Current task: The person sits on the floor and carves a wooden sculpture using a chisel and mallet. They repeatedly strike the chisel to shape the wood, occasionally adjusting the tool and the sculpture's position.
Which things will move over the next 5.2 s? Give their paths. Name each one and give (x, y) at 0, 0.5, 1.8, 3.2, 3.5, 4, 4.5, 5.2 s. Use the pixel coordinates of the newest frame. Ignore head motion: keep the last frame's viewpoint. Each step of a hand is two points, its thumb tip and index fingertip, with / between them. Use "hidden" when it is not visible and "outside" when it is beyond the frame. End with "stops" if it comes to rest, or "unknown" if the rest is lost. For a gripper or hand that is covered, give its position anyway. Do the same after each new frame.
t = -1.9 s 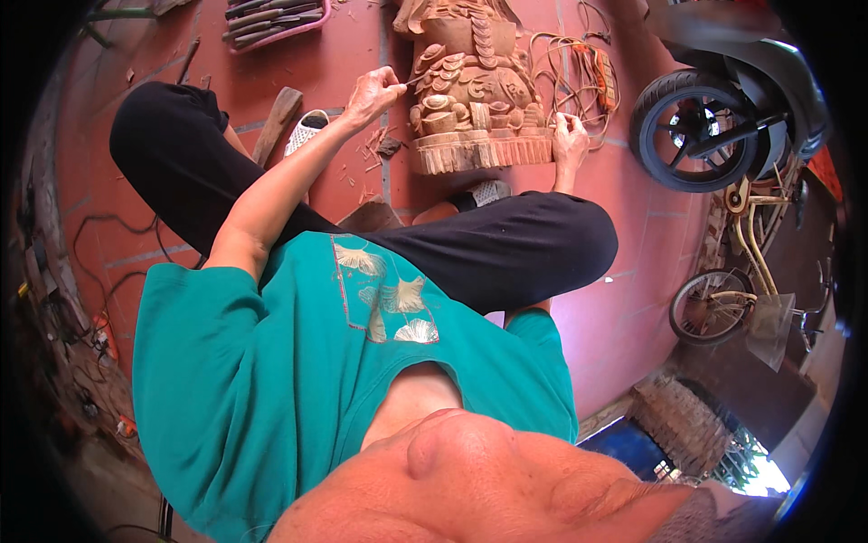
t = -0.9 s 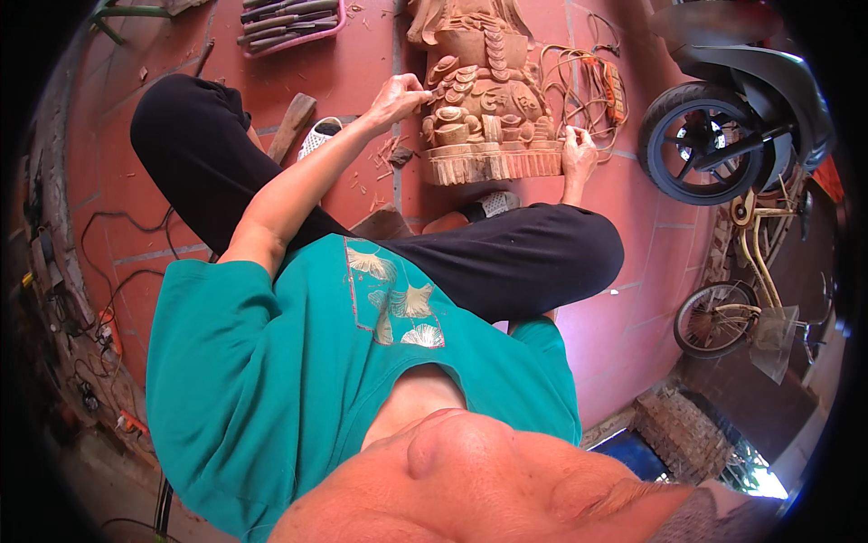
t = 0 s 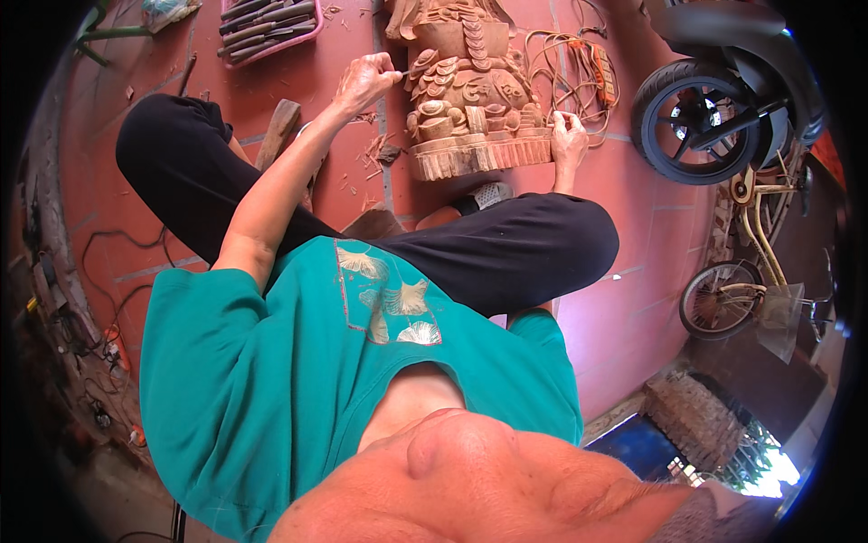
dark-handled carving chisel: (388, 79) (405, 84) (398, 91) (400, 104) (406, 103) (446, 101) (464, 93) (409, 68)
left hand: (399, 73)/(387, 75) (415, 87)/(401, 84) (419, 77)/(416, 81) (428, 79)/(430, 89) (429, 74)/(433, 88) (473, 78)/(471, 88) (487, 76)/(484, 83) (432, 57)/(430, 59)
right hand: (557, 112)/(558, 114) (558, 112)/(559, 113) (557, 112)/(559, 114) (554, 110)/(557, 111) (570, 103)/(570, 103) (487, 90)/(486, 74) (495, 89)/(500, 82) (579, 66)/(578, 59)

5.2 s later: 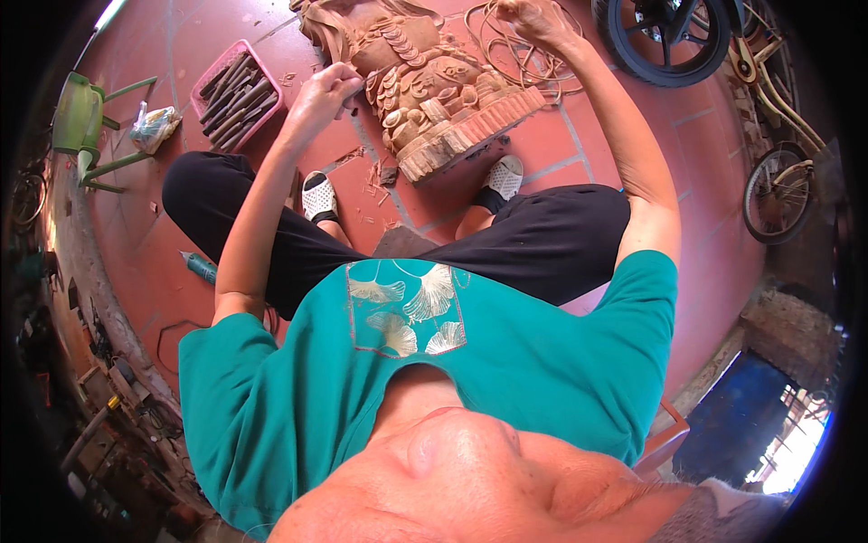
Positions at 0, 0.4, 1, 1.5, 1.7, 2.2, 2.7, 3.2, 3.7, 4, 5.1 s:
dark-handled carving chisel: (349, 98) (369, 104) (378, 106) (382, 108) (381, 109) (382, 110) (387, 106) (379, 99) (381, 107) stops
left hand: (360, 80)/(363, 82) (377, 107)/(381, 95) (385, 111)/(390, 96) (386, 115)/(391, 107) (385, 117)/(393, 106) (393, 114)/(395, 104) (399, 108)/(399, 95) (389, 103)/(392, 92) (390, 112)/(391, 106) (394, 113)/(394, 106) (386, 110)/(388, 101)
right hand: (500, 17)/(497, 11) (494, 75)/(493, 60) (474, 84)/(475, 61) stops

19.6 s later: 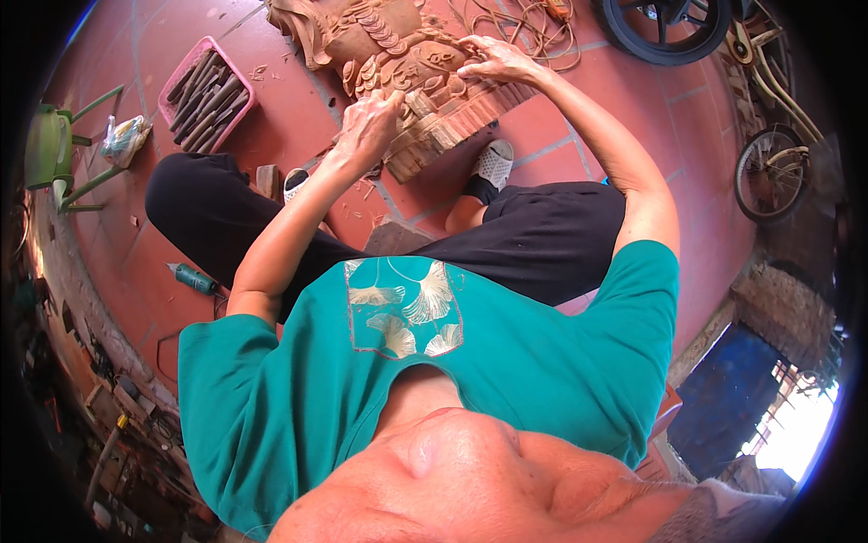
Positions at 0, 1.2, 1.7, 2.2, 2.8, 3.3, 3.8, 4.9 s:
dark-handled carving chisel: (376, 115) (375, 107) (362, 115) (368, 113) (361, 117) (361, 117) (370, 138) (361, 126)
left hand: (389, 110)/(398, 99) (395, 99)/(394, 96) (381, 110)/(379, 108) (393, 106)/(393, 102) (381, 110)/(379, 108) (379, 109)/(381, 106) (390, 136)/(398, 126) (380, 118)/(388, 109)

